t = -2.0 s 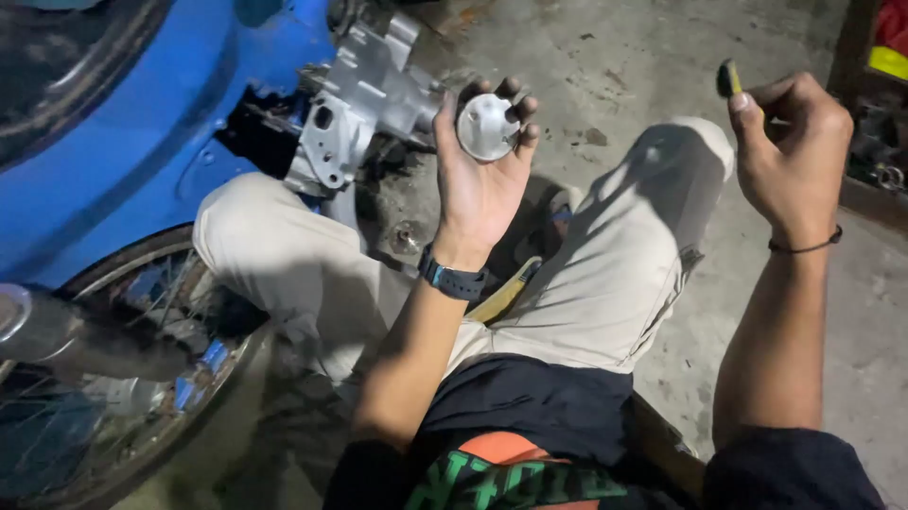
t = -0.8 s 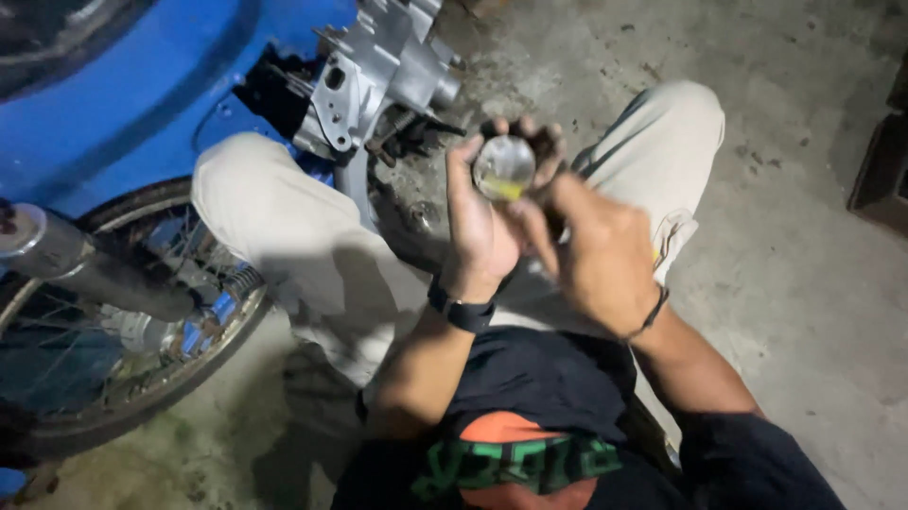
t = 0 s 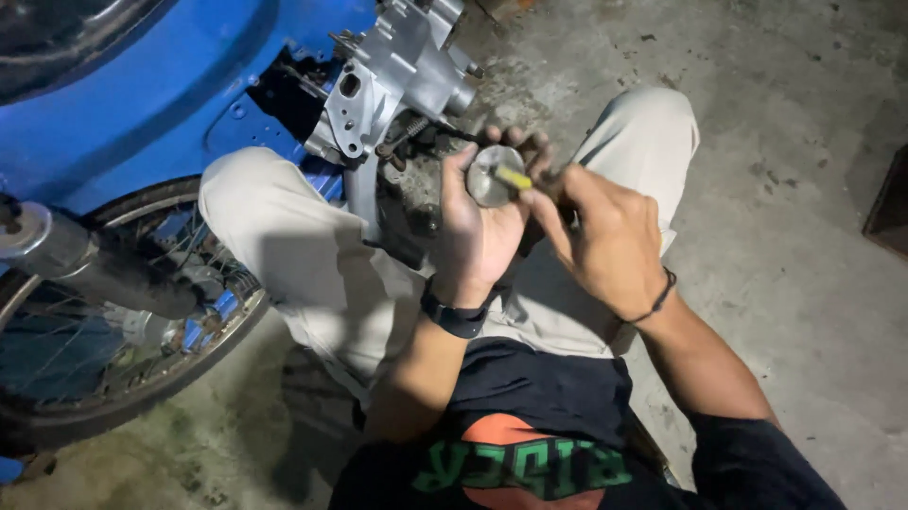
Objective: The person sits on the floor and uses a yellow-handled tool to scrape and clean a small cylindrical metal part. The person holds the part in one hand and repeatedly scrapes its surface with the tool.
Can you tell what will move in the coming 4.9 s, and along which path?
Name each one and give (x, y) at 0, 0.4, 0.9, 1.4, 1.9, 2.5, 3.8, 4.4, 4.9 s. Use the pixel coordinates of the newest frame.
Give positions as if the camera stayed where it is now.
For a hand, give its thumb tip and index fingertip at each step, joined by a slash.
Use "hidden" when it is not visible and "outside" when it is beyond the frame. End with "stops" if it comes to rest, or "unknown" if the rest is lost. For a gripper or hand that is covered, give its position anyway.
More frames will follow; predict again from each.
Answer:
small round metal piston: (495, 176) (472, 182) (477, 186) (478, 189) (481, 189) (486, 203) (493, 204) stops
yellow-handled wire brush: (519, 180) (492, 200) (499, 202) (499, 203) (494, 215) (519, 195) (496, 231) (511, 216) (509, 218)
left hand: (474, 144)/(497, 135) (447, 148)/(469, 143) (453, 154)/(475, 149) (451, 153)/(474, 153) (457, 154)/(476, 159) (468, 166)/(487, 164) (480, 171)/(499, 163) stops
right hand: (532, 197)/(558, 208) (513, 222)/(531, 228) (518, 222)/(539, 234) (527, 234)/(550, 243) (516, 225)/(536, 241) (543, 215)/(554, 224) (520, 243)/(538, 260) (527, 229)/(547, 247) (527, 231)/(549, 245)

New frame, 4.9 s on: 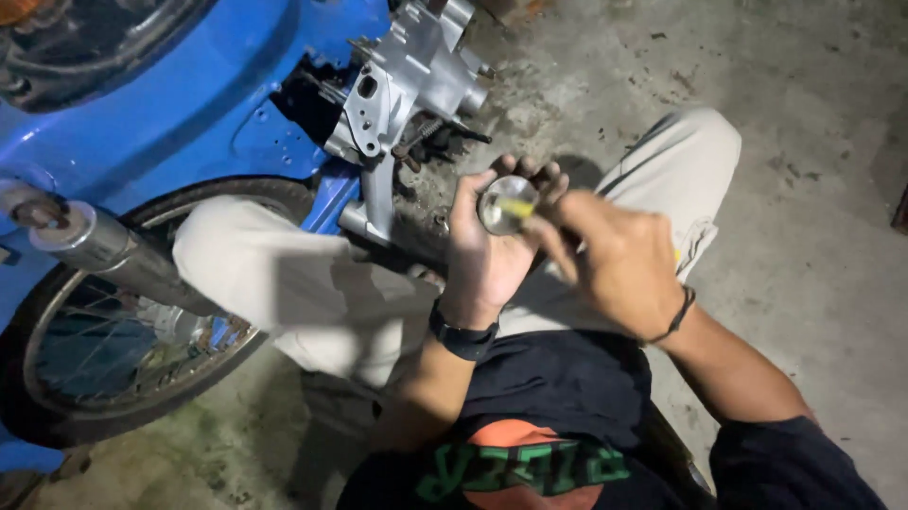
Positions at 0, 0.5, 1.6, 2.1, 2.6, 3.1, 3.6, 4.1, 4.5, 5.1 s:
yellow-handled wire brush: (522, 210) (531, 200) (509, 230) (507, 233) (511, 229) (514, 221) (515, 223) (512, 226) (530, 199) (511, 228)
right hand: (539, 222)/(562, 235) (551, 212)/(573, 230) (538, 246)/(556, 259) (536, 241)/(552, 257) (540, 240)/(555, 257) (538, 236)/(555, 248) (541, 241)/(557, 251) (542, 243)/(557, 252) (549, 216)/(571, 229) (533, 242)/(555, 258)

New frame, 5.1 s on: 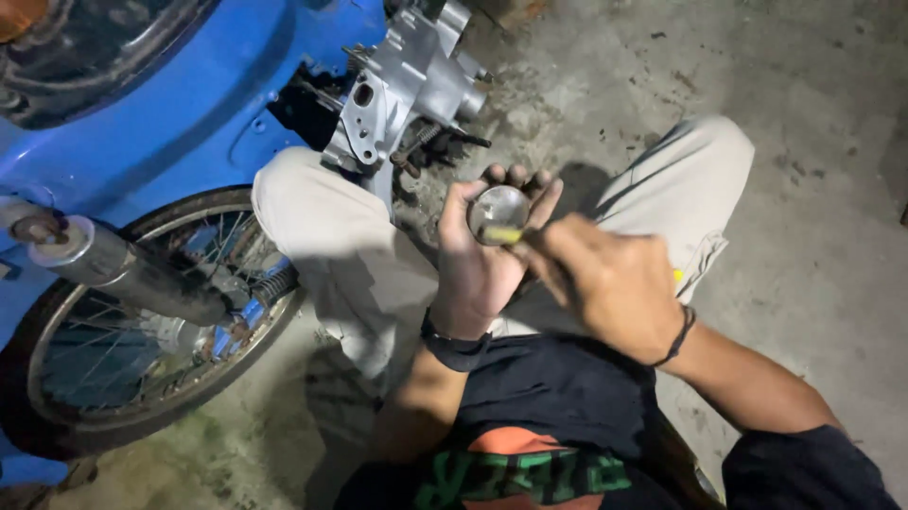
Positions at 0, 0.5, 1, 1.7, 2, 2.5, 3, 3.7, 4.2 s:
yellow-handled wire brush: (509, 235) (507, 241) (507, 240) (520, 221) (503, 239) (503, 242) (506, 237) (537, 205) (530, 222)
right hand: (532, 249)/(554, 265) (535, 253)/(553, 271) (534, 255)/(553, 270) (542, 240)/(562, 254) (533, 253)/(548, 268) (529, 253)/(550, 272) (533, 252)/(552, 270) (560, 224)/(574, 234) (552, 244)/(568, 251)

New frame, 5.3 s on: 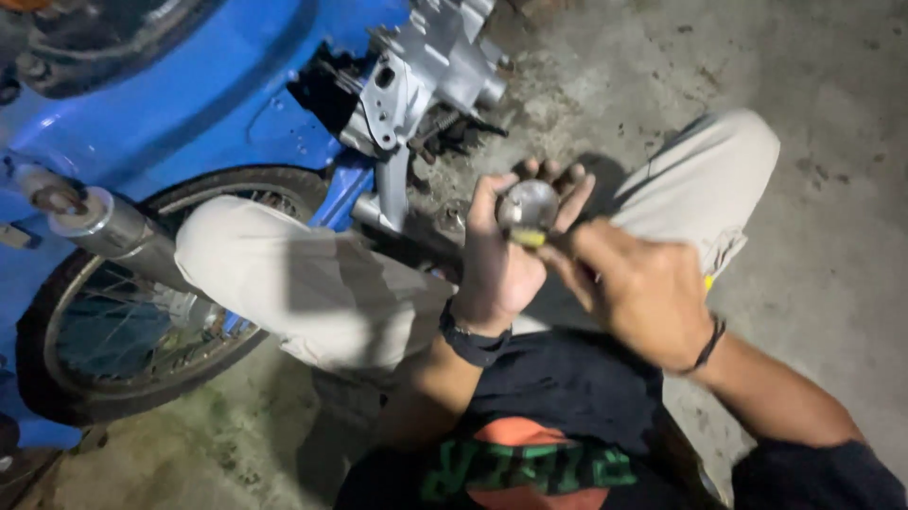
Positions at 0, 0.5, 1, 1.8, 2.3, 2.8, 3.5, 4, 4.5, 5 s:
yellow-handled wire brush: (535, 239) (534, 238) (531, 244) (533, 233) (542, 224) (544, 221) (532, 236) (529, 234) (533, 233) (535, 228)
left hand: (518, 176)/(533, 167) (522, 174)/(537, 167) (516, 182)/(533, 175) (504, 181)/(523, 174) (505, 180)/(523, 177) (508, 181)/(526, 173) (511, 183)/(528, 175) (509, 182)/(525, 172) (507, 181)/(523, 173) (502, 184)/(516, 178)

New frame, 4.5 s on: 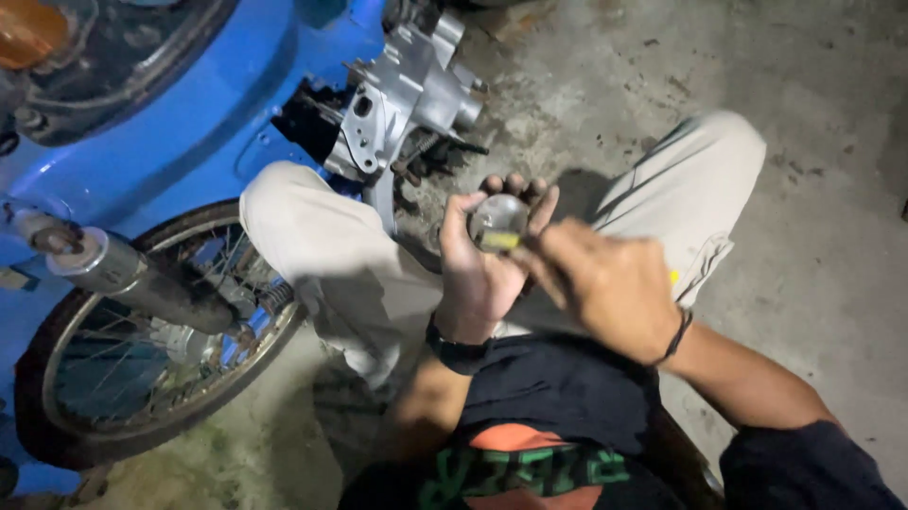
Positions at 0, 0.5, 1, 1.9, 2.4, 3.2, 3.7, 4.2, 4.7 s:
right hand: (528, 254)/(547, 266) (522, 247)/(551, 265) (530, 256)/(550, 269) (526, 262)/(547, 274) (527, 262)/(546, 276) (536, 248)/(562, 263) (543, 245)/(565, 259) (541, 242)/(565, 262) (530, 247)/(557, 262)

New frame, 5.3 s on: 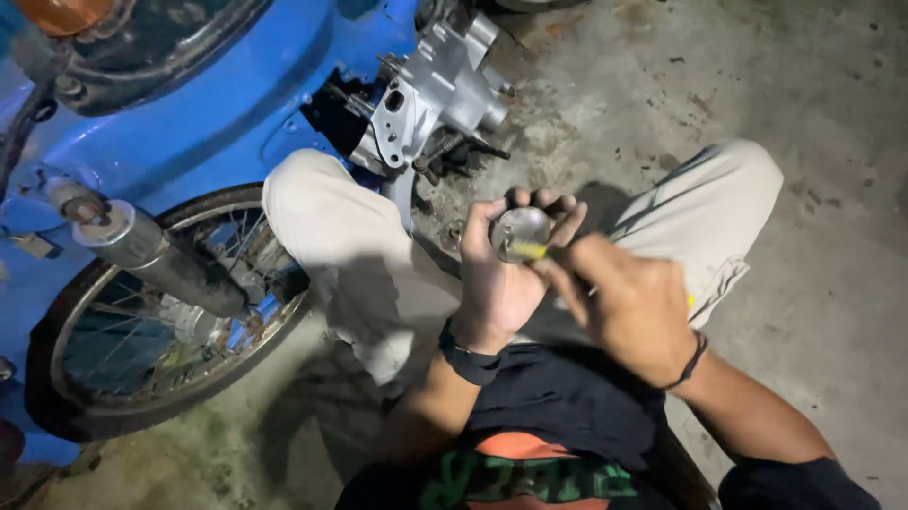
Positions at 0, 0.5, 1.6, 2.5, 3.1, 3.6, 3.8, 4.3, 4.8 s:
small round metal piston: (521, 235) (520, 236) (514, 235) (515, 236) (503, 234) stops
yellow-handled wire brush: (535, 251) (526, 262) (531, 251) (530, 255) (538, 218) (531, 221) (523, 237) (533, 236) (533, 240)
left hand: (504, 202)/(521, 207) (505, 203)/(519, 208) (496, 203)/(512, 204) (497, 207)/(510, 205) (487, 204)/(499, 202) (482, 208)/(494, 199) (482, 206)/(492, 207) (490, 205)/(500, 205) (489, 203)/(499, 204)
right hand: (552, 265)/(575, 284) (546, 273)/(566, 291) (552, 267)/(574, 284) (546, 267)/(567, 286) (555, 227)/(593, 253) (548, 230)/(592, 257) (539, 250)/(574, 270) (557, 253)/(589, 271) (547, 255)/(589, 277)

